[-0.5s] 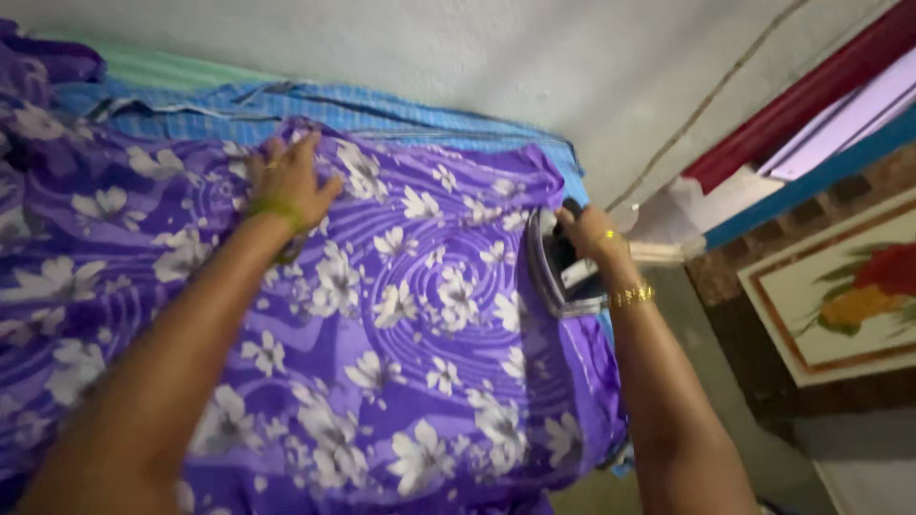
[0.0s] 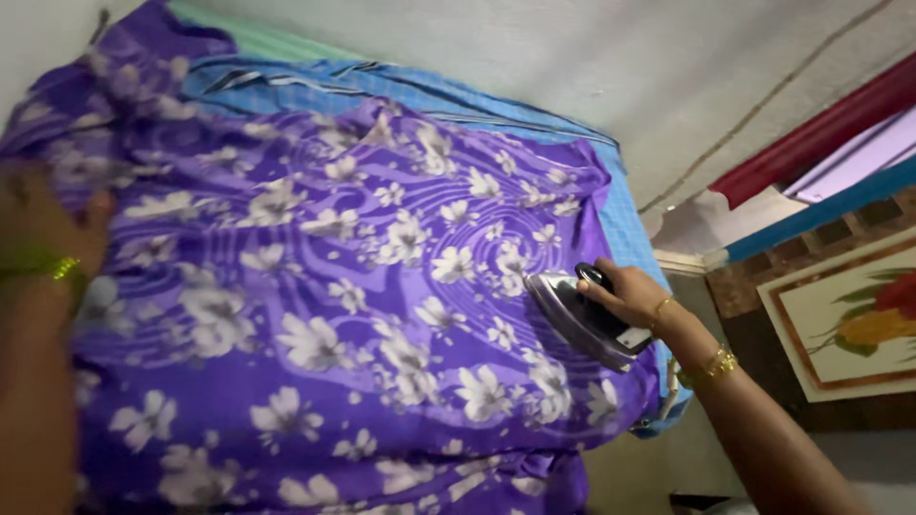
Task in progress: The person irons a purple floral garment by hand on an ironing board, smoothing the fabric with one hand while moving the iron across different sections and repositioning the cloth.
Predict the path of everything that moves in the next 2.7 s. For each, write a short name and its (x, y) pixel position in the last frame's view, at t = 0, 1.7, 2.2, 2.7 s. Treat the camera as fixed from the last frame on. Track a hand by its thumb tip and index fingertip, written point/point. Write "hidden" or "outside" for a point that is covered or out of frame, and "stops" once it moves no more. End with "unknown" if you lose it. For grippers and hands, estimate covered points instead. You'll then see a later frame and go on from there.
clothes iron with black handle: (590, 315) (634, 337) (631, 255) (600, 301)
right hand: (582, 282)/(596, 273) (642, 280)/(646, 307) (640, 200)/(647, 231) (598, 248)/(604, 271)

